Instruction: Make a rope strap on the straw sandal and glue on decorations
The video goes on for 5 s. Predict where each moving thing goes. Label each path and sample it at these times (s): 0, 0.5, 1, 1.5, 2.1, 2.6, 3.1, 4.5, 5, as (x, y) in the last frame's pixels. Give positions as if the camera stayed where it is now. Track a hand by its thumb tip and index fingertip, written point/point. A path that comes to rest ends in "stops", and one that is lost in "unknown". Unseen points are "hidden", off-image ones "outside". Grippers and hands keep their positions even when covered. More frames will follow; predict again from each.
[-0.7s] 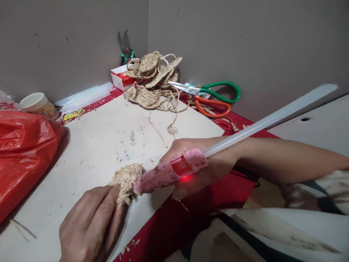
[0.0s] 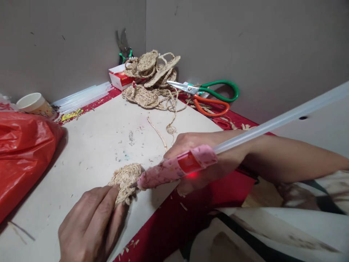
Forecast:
pink hot glue gun: (174, 168) (177, 166) (176, 167) (169, 167) (168, 174) (170, 140) (164, 153) (175, 146) (175, 146)
woven straw sandal: (124, 189) (124, 188) (124, 188) (124, 187) (124, 187) (94, 184) (103, 193) (118, 194) (128, 196)
left hand: (118, 201)/(119, 189) (118, 201)/(120, 190) (117, 202)/(119, 190) (118, 202)/(121, 190) (118, 200)/(121, 189) (82, 184)/(82, 184) (97, 186)/(98, 183) (83, 203)/(91, 209) unknown

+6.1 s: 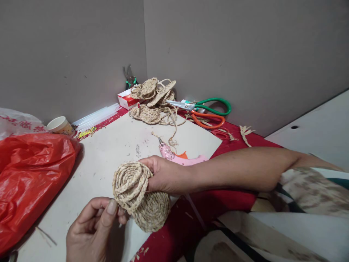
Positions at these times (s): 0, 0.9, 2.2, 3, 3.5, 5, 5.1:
woven straw sandal: (141, 196) (143, 197) (139, 192) (124, 187) (131, 200) (136, 220) (130, 215)
left hand: (116, 201)/(115, 212) (120, 200)/(116, 207) (134, 197)/(112, 176) (116, 189)/(96, 179) unknown
right hand: (136, 206)/(125, 185) (134, 206)/(127, 188) (136, 197)/(125, 180) (131, 182)/(123, 169) (136, 197)/(131, 183) (139, 209)/(143, 214) (137, 202)/(140, 207)

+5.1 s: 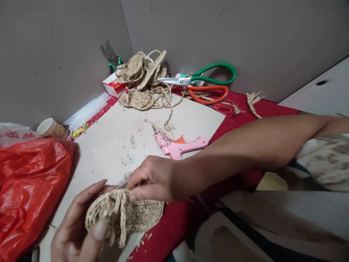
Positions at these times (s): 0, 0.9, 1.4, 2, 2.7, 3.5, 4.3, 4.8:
woven straw sandal: (125, 214) (109, 178) (125, 183) (132, 186) (133, 184) (138, 178) (143, 182) (141, 183)
right hand: (130, 201)/(136, 203) (120, 170)/(139, 171) (124, 180)/(108, 158) (130, 184)/(125, 170) (129, 179)/(130, 171) (130, 162)/(141, 158) (130, 144)/(153, 157) (130, 155)/(156, 166)

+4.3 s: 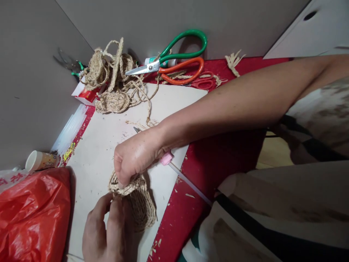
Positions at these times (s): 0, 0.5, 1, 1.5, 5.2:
woven straw sandal: (134, 199) (133, 200) (133, 200) (137, 203) (120, 197)
left hand: (118, 198)/(120, 195) (118, 199)/(119, 202) (114, 195)/(116, 197) (118, 199)/(117, 192) (110, 195)/(109, 194)
right hand: (109, 164)/(140, 167) (108, 180)/(142, 179) (95, 179)/(140, 183) (129, 195)/(120, 186) (167, 156)/(158, 147)

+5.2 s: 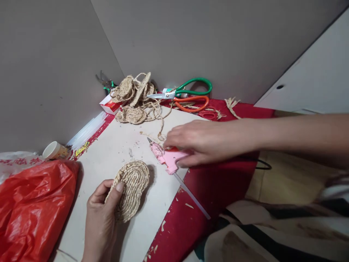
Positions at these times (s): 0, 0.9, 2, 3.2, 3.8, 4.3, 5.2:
pink hot glue gun: (168, 157) (178, 129) (152, 175) (154, 175) (154, 177) (152, 151) (142, 152)
left hand: (123, 185)/(119, 187) (120, 183)/(117, 179) (122, 181)/(120, 179) (124, 180)/(120, 179) (123, 182)/(120, 180) (123, 182)/(119, 181) (124, 182)/(119, 184)
right hand: (176, 162)/(169, 154) (167, 146)/(150, 142) (162, 176)/(164, 170) (163, 177)/(166, 171) (165, 179)/(167, 174) (151, 171)/(157, 170) (137, 163)/(164, 167)

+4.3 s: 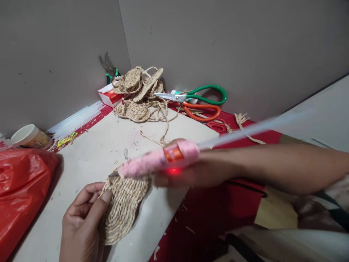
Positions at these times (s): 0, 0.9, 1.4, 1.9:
pink hot glue gun: (161, 160) (148, 159) (149, 159) (152, 150)
left hand: (113, 192)/(106, 188) (114, 194)/(106, 192) (107, 193)/(99, 192) (109, 192)/(100, 192)
right hand: (157, 188)/(162, 185) (141, 174)/(170, 182) (142, 177)/(173, 183) (147, 159)/(172, 174)

